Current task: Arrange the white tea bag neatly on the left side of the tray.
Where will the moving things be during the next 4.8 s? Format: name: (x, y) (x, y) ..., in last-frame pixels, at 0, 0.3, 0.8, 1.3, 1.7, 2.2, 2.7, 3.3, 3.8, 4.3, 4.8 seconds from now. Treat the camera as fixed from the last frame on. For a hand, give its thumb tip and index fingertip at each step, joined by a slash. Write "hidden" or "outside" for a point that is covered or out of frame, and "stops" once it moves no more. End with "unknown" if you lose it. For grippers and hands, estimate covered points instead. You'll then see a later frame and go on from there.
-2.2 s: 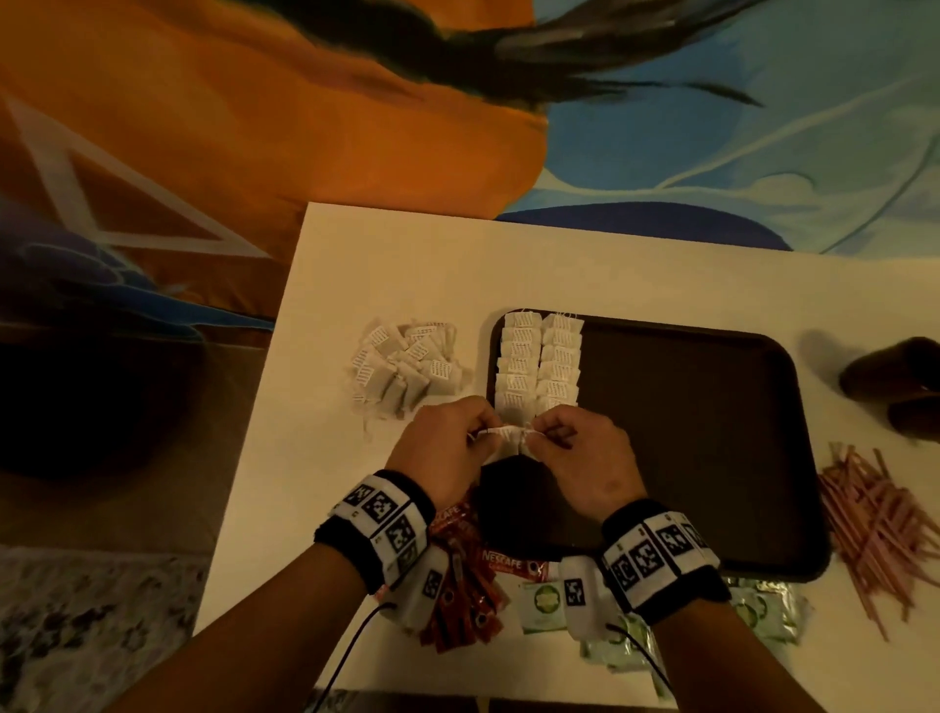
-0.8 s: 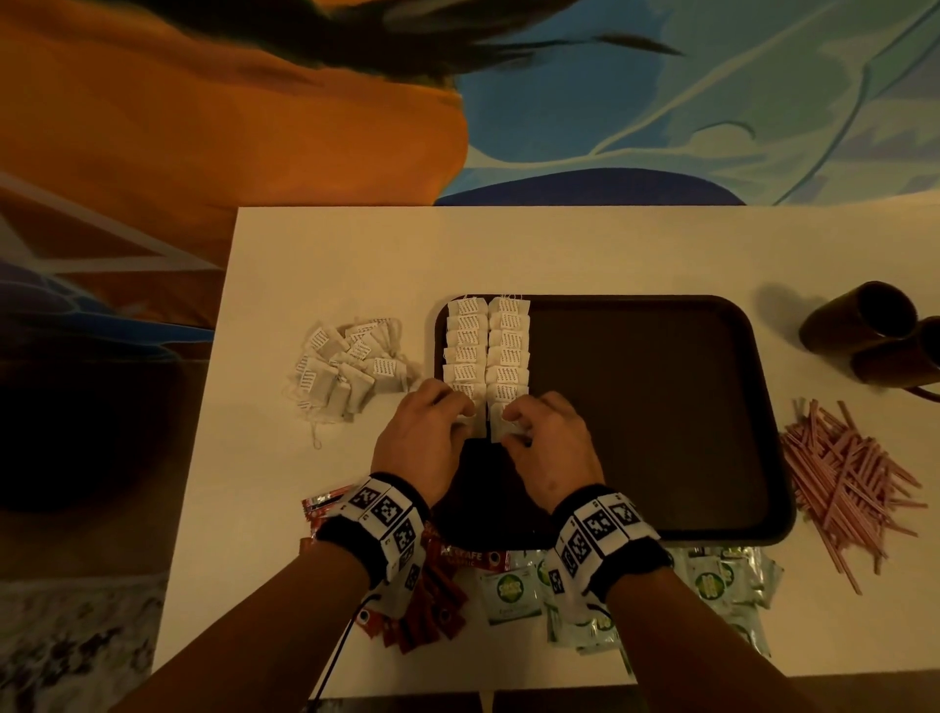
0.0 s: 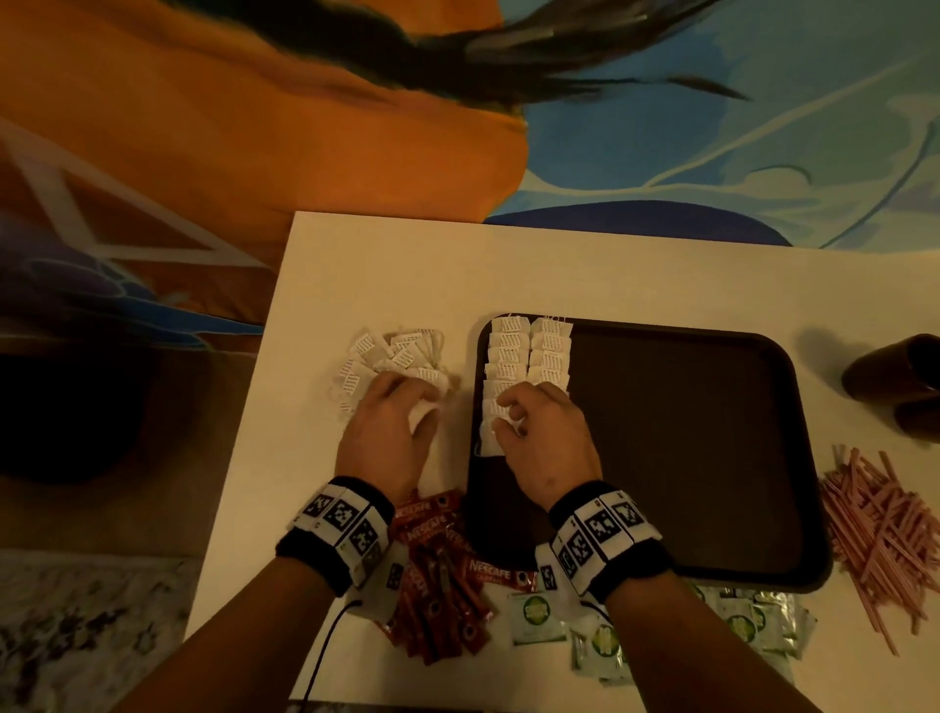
white tea bag: (351, 387) (348, 393) (353, 391) (384, 385) (506, 467) (509, 458) (510, 451) stops
white tea bag: (427, 378) (427, 378) (427, 385) (437, 386) (540, 462) (545, 465) (548, 456) (544, 455) (543, 448) stops
left hand: (433, 410)/(436, 398) (356, 387)/(344, 386) (355, 387)/(341, 388) (378, 387)/(368, 388) (500, 462)/(496, 454) (501, 451)/(503, 447) (500, 458)/(512, 439) (493, 467)/(506, 450) (495, 468)/(511, 450) (490, 470)/(494, 447) (484, 457)/(488, 439)
right hand: (497, 418)/(499, 403) (439, 395)/(443, 372) (424, 390)/(438, 371) (445, 389)/(448, 390) (543, 455)/(546, 452) (557, 456)/(557, 453) (562, 459)/(577, 437) (550, 468)/(571, 443) (537, 473)/(547, 453) (536, 477)/(545, 458) (535, 459)/(546, 450)

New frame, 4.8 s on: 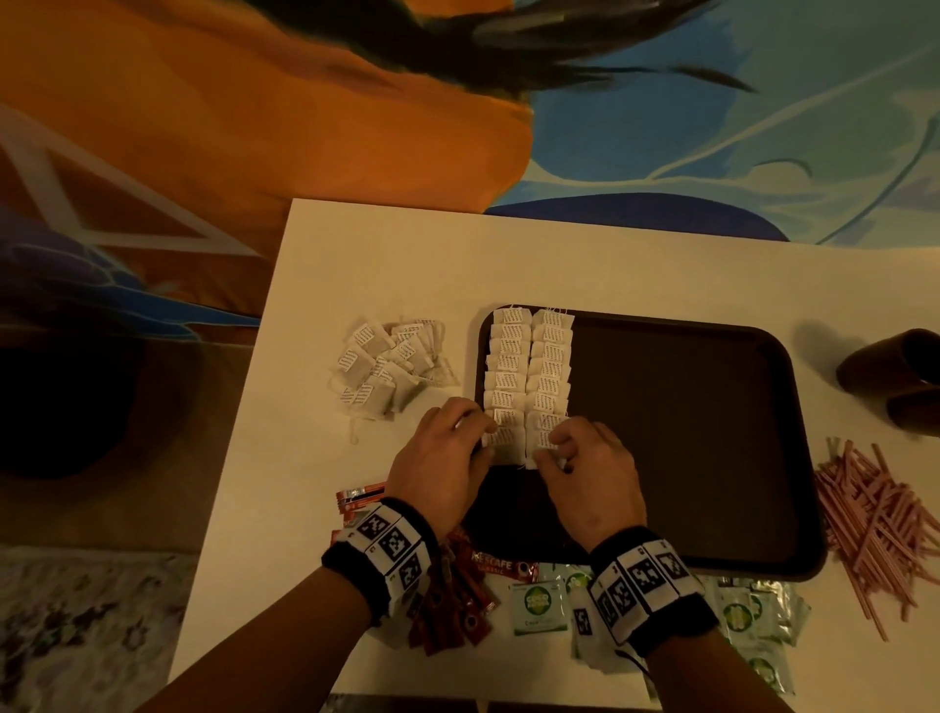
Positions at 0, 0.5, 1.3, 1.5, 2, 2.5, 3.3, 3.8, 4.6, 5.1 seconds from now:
white tea bag: (369, 397) (366, 400) (362, 405) (370, 410) (365, 415) (361, 400) (515, 488) (510, 470) (506, 463) (509, 461)
white tea bag: hidden hidden (390, 396) (398, 407) (408, 416) (418, 411) (561, 497) (555, 475) (549, 463) (546, 462)
left hand: (487, 448)/(491, 430) (358, 392)/(348, 391) (367, 410)/(350, 399) (377, 413)/(361, 400) (375, 422)/(356, 412) (351, 397)/(351, 391) (510, 476)/(520, 467) (503, 459)/(509, 447) (495, 478)/(504, 457) (496, 480)/(506, 463)
right hand: (537, 450)/(549, 441) (430, 389)/(432, 386) (399, 407)/(406, 380) (404, 418)/(414, 383) (409, 420)/(417, 401) (433, 406)/(433, 402) (564, 487)/(566, 490) (561, 466)/(563, 463) (554, 482)/(551, 454) (548, 484)/(545, 472)

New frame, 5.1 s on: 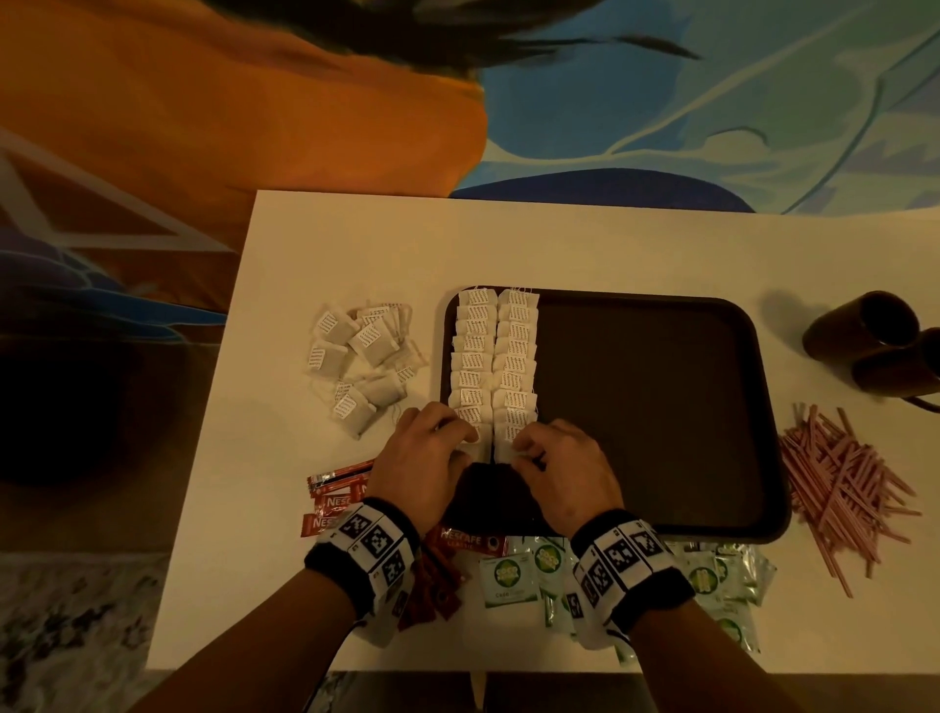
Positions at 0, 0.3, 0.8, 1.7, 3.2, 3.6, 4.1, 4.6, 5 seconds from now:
white tea bag: (354, 410) (354, 410) (351, 412) (345, 415) (388, 407) (463, 431) (479, 476) (477, 463) (473, 459)
white tea bag: (383, 388) (383, 388) (378, 391) (369, 396) (418, 399) (508, 430) (521, 481) (514, 469) (511, 467)
left hand: (464, 458)/(472, 441) (464, 460)/(473, 441) (399, 423)/(402, 405) (339, 414)/(332, 409) (391, 409)/(388, 407) (463, 422)/(467, 414) (479, 469)/(488, 461) (473, 455)/(484, 446) (462, 455)/(476, 439)
right hand: (515, 460)/(512, 448) (516, 461)/(513, 453) (453, 415)/(450, 404) (377, 402)/(380, 389) (424, 400)/(415, 392) (517, 421)/(510, 405) (530, 472)/(523, 460) (522, 461)/(520, 449) (522, 462)/(520, 441)

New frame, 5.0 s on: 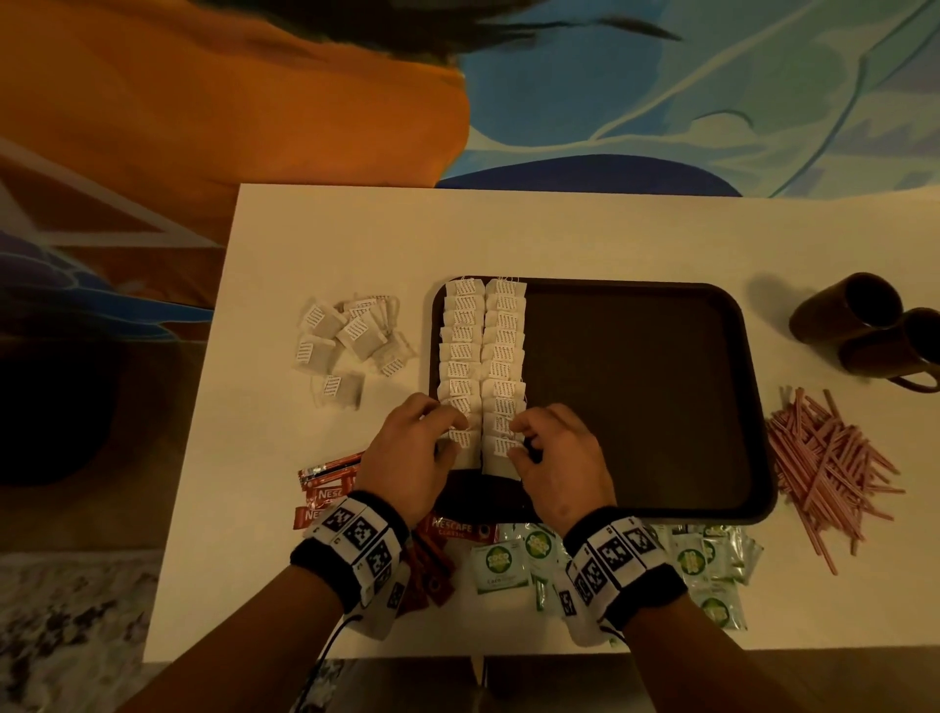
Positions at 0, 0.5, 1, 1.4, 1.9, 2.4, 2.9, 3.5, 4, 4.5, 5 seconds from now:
white tea bag: (341, 388) (341, 388) (341, 388) (341, 388) (341, 388) (341, 388) hidden hidden (349, 378) (359, 381) (436, 404)
white tea bag: (392, 354) (392, 354) (392, 354) (392, 354) (392, 354) (392, 354) (392, 354) (392, 354) (390, 364) (403, 379) (498, 393)
left hand: (452, 445)/(465, 428) (453, 459)/(460, 445) (453, 463)/(461, 448) (454, 461)/(465, 442) (454, 463)/(464, 444) (455, 466)/(465, 449) (376, 417)/(377, 405) (350, 373)/(318, 368) (359, 383)/(339, 375) (357, 385)/(354, 388) (431, 408)/(426, 405)
right hand: (512, 450)/(510, 429) (521, 452)/(521, 437) (516, 450)/(519, 437) (503, 486)/(508, 420) (505, 476)/(512, 424) (502, 474)/(513, 427) (450, 405)/(458, 384) (384, 351)/(411, 342) (406, 374)/(394, 350) (414, 377)/(411, 377) (504, 391)/(503, 382)

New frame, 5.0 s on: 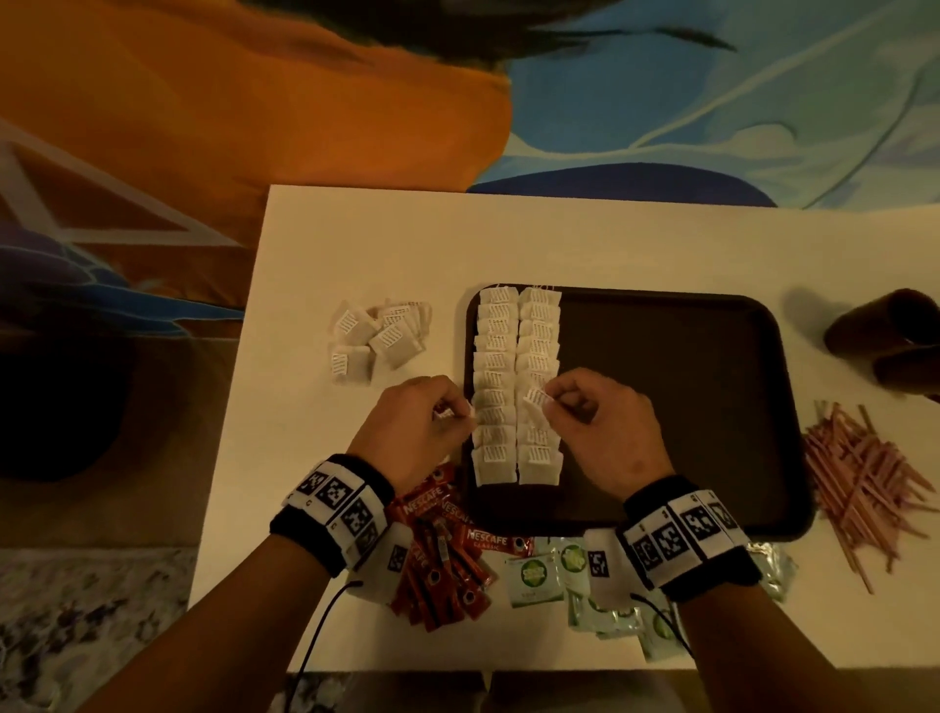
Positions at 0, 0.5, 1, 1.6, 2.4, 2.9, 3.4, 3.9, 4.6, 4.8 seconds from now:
white tea bag: (476, 416) (509, 490) (507, 484) (502, 483) (504, 475) (505, 477) (506, 473) (510, 465) (502, 464) (500, 465)
white tea bag: (538, 406) (542, 485) (543, 488) (540, 487) (539, 479) (539, 480) (539, 472) (542, 465) stops
left hand: (471, 420)/(466, 417) (512, 480)/(517, 473) (502, 477)/(519, 454) (494, 473)/(506, 459) (499, 492)/(504, 481) (501, 508)/(506, 492) (497, 497)/(503, 485) (496, 483)/(504, 472) (494, 476)/(496, 458) (490, 479)/(488, 457)
right hand: (546, 405)/(545, 395) (559, 475)/(548, 471) (558, 479)/(552, 469) (552, 469)/(552, 457) (546, 502)/(543, 482) (546, 511)/(537, 483) (539, 492)/(529, 463) (538, 480)/(532, 446) (553, 344)/(552, 333) (557, 333)/(564, 319)

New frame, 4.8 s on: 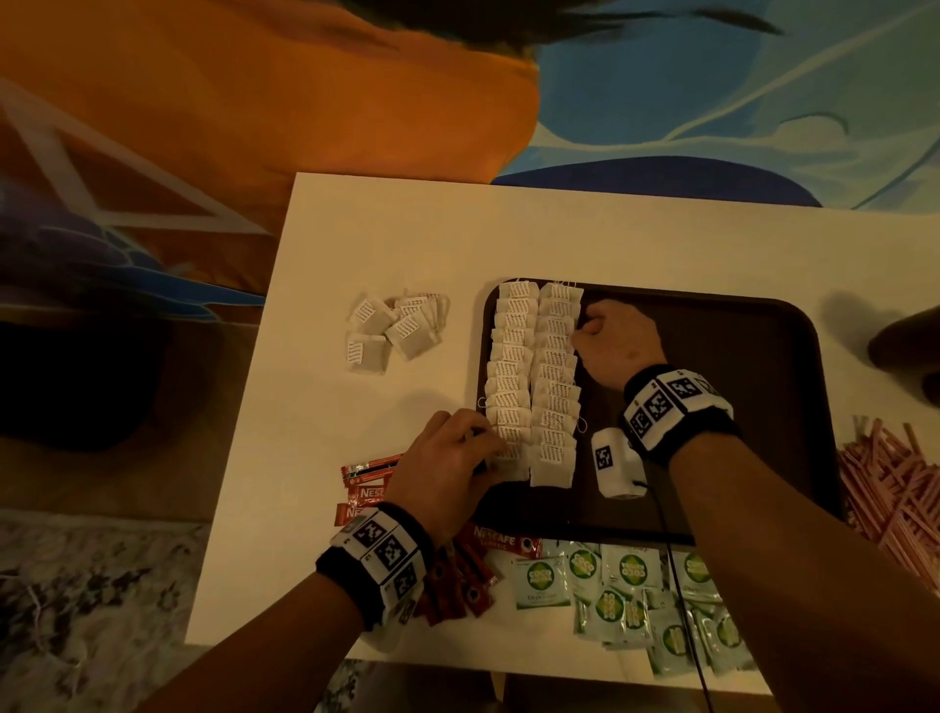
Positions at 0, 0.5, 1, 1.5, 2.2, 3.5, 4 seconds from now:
white tea bag: (366, 353) (366, 353) (366, 353) (366, 353) (366, 353) (373, 354) (492, 407)
white tea bag: (411, 335) (411, 335) (411, 335) (411, 335) (411, 335) (411, 332) (533, 409)
left hand: (499, 477)/(499, 454) (500, 479)/(507, 452) (499, 483)/(504, 456) (498, 479)/(504, 450) (461, 448)/(463, 420) (369, 362)/(362, 362) (483, 404)/(485, 404)
right hand: (576, 331)/(584, 316) (561, 442)/(561, 399) (552, 478)/(563, 430) (547, 471)/(569, 420) (532, 403)/(552, 355) (419, 341)/(426, 339) (545, 404)/(543, 395)

